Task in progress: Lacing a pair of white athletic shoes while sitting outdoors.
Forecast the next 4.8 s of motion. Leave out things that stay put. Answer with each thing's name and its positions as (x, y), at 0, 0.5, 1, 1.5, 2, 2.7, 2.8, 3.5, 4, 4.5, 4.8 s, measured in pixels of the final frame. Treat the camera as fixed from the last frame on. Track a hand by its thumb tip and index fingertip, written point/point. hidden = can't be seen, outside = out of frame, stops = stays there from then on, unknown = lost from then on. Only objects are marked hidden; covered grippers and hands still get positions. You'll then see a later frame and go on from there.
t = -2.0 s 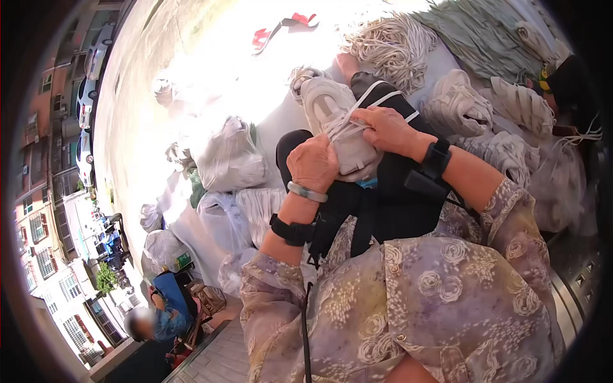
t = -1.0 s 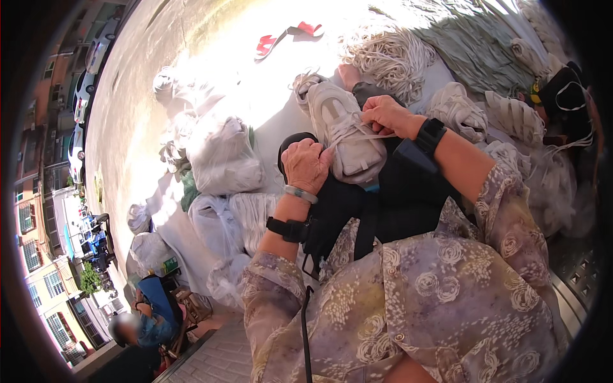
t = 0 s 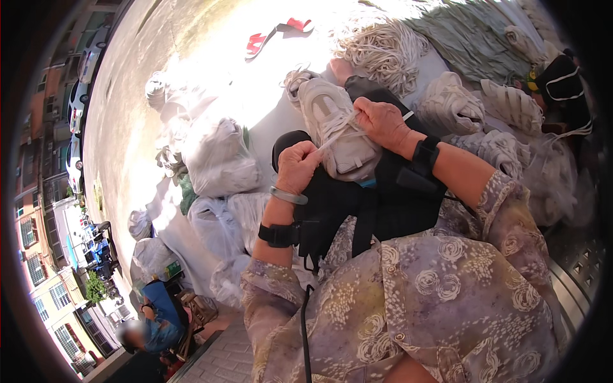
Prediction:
white athletic shoe: (337, 126) (341, 124) (343, 122) (349, 121) (343, 125) (337, 126) (338, 126) (339, 124) (347, 119) (352, 121) (356, 119)
white shoelace: (339, 128) (342, 131) (345, 128) (351, 124) (344, 129) (337, 121) (337, 121) (339, 121) (347, 117) (351, 118) (356, 116)
left hand: (320, 152)/(315, 161) (287, 184)/(288, 192) (280, 171)/(278, 180) (238, 214)/(235, 213) (198, 238)/(198, 245) (307, 125)/(312, 131) (302, 126)/(311, 131) (317, 136)/(326, 144) (313, 126)/(319, 135) (328, 124)/(321, 126) (330, 123)/(323, 124)
right hand: (359, 113)/(361, 112) (373, 135)/(376, 131) (402, 113)/(403, 111) (521, 80)/(519, 72) (531, 81)/(530, 88) (355, 108)/(351, 110) (358, 112)/(354, 114) (359, 115)/(361, 116) (365, 117)/(369, 113) (375, 122)/(382, 120) (379, 120)/(385, 120)

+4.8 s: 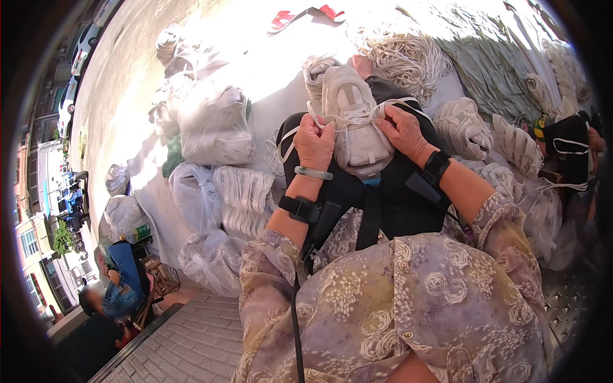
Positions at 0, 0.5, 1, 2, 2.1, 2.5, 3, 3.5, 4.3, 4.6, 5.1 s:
white athletic shoe: (355, 120) (355, 119) (355, 118) (355, 117) (355, 118) (355, 118) (357, 117) (357, 116) (352, 106) (352, 119) (354, 118)
white shoelace: (354, 117) (354, 117) (354, 115) (356, 114) (356, 115) (355, 115) (357, 113) (357, 114) (328, 112) (353, 118) (363, 118)
left hand: (329, 124)/(322, 124) (329, 125)/(323, 124) (333, 124)/(327, 121) (334, 123)/(329, 119) (335, 123)/(330, 120) (331, 123)/(328, 118) (339, 123)/(335, 117) (361, 141)/(342, 122) (336, 132)/(339, 122) (338, 136)/(337, 125) (336, 130)/(330, 122)
right hand: (378, 121)/(384, 120) (377, 120)/(382, 118) (377, 119)/(384, 118) (378, 118)/(384, 116) (378, 118)/(384, 116) (378, 118)/(383, 116) (378, 118)/(384, 116) (379, 125)/(388, 123) (347, 128)/(347, 125) (385, 136)/(382, 130) (476, 157)/(479, 155)

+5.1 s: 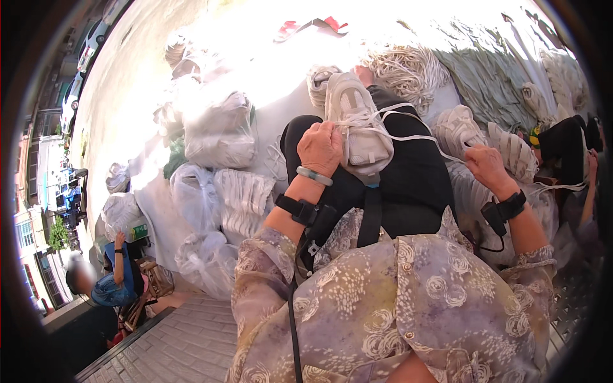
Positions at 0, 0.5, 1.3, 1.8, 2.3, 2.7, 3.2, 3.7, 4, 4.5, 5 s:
white shoelace: (365, 124) (360, 125) (368, 133) (381, 133) (408, 142) (371, 126) (376, 123) (381, 130) (382, 114) (345, 130) (354, 134)
left hand: (339, 133)/(335, 126) (320, 124)/(320, 120) (343, 119)/(337, 129) (363, 119)/(357, 121) (398, 138)/(392, 140) (420, 164)/(419, 161) (437, 201)/(443, 197) (456, 167)/(447, 162) (339, 101)/(340, 103) (377, 142)/(376, 131) (381, 167)/(385, 169)
right hand: (470, 162)/(473, 160) (398, 144)/(394, 132) (465, 170)/(465, 169) (486, 152)/(485, 148) (461, 161)/(458, 153) (394, 140)/(391, 149) (392, 154)/(375, 146) (496, 171)/(480, 156) (488, 147)/(479, 140) (383, 152)/(383, 146) (386, 159)/(389, 158)

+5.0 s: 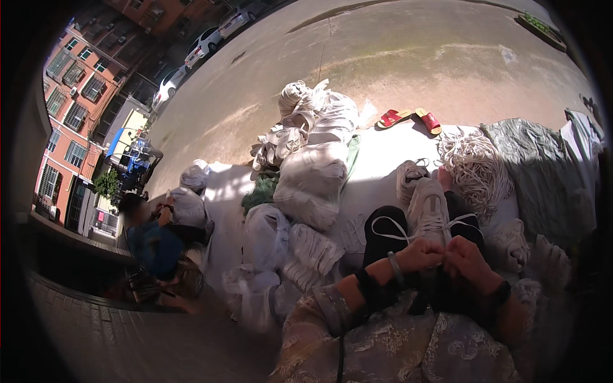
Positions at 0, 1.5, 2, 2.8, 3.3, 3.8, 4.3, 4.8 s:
white shoelace: (428, 230) (439, 219) stops
left hand: (440, 260)/(443, 262) (423, 234)/(428, 229) (426, 236)/(432, 228) (429, 235)/(428, 234) (432, 235)/(436, 223) (427, 232)/(430, 229) stops
right hand: (446, 254)/(448, 254) (443, 239)/(445, 227) (442, 239)/(439, 232) (446, 232)/(443, 229) stops

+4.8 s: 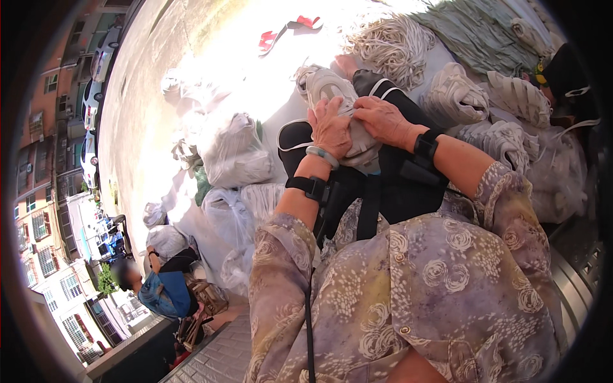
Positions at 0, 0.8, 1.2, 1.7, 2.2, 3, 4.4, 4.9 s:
left hand: (346, 128)/(350, 120) (350, 124)/(350, 117) (344, 125)/(344, 121) (340, 134)/(339, 127) (315, 134)/(304, 141) (342, 130)/(341, 128) (268, 183)/(266, 180) (293, 163)/(288, 160)
right hand: (364, 121)/(358, 118) (363, 120)/(355, 115) (356, 121)/(353, 118) (428, 92)/(426, 89) (379, 117)/(373, 115) (427, 116)/(417, 102) (369, 127)/(361, 114) (363, 104)/(368, 103)

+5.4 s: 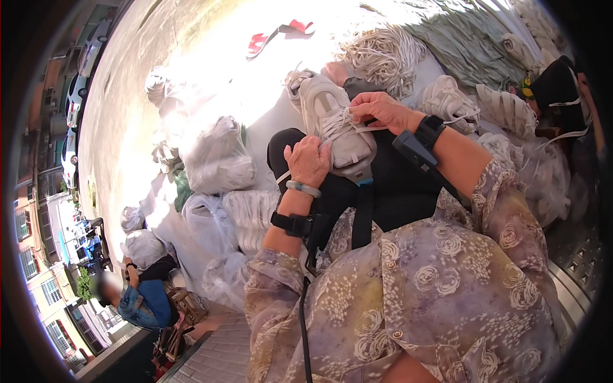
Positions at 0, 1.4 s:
left hand: (327, 144)/(319, 149) (308, 205)/(299, 209)

